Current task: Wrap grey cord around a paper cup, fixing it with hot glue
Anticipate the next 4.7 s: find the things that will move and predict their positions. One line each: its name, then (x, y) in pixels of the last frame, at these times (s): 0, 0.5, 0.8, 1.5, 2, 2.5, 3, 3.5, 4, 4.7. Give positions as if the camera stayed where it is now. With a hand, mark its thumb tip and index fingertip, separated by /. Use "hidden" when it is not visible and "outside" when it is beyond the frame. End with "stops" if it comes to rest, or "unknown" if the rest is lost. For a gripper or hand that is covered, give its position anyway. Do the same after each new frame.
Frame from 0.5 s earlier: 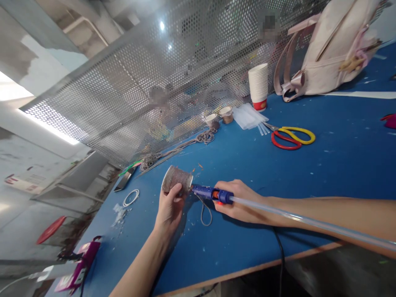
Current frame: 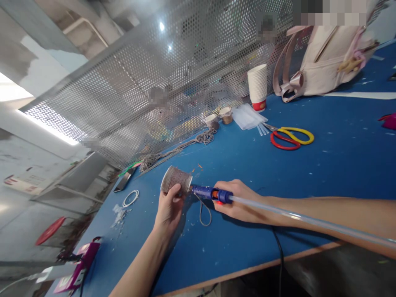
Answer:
cord-wrapped paper cup: (176, 181) (175, 181) (174, 181) (175, 182) (173, 181) (174, 178) (180, 179) (185, 183) stops
blue hot glue gun: (214, 194) (216, 189) (216, 189) (217, 191) (218, 164) (227, 164) (221, 169) stops
grey cord: (204, 213) (204, 213) (204, 213) (204, 213) (203, 210) (204, 208) (207, 211) (207, 205) stops
left hand: (181, 183)/(177, 178) (180, 185)/(175, 177) (178, 186)/(173, 177) (176, 188)/(173, 175) (178, 184)/(173, 175) (179, 183)/(169, 172) (185, 185)/(172, 170) (190, 186)/(182, 175) (192, 187)/(189, 177) (191, 187)/(188, 177)
right hand: (216, 203)/(216, 202) (215, 197)/(219, 199) (216, 197)/(220, 199) (216, 198)/(221, 200) (215, 173)/(220, 173) (233, 173)/(241, 171) (194, 203)/(196, 197) (199, 196)/(201, 198) (201, 193)/(204, 194) (203, 194)/(206, 195)

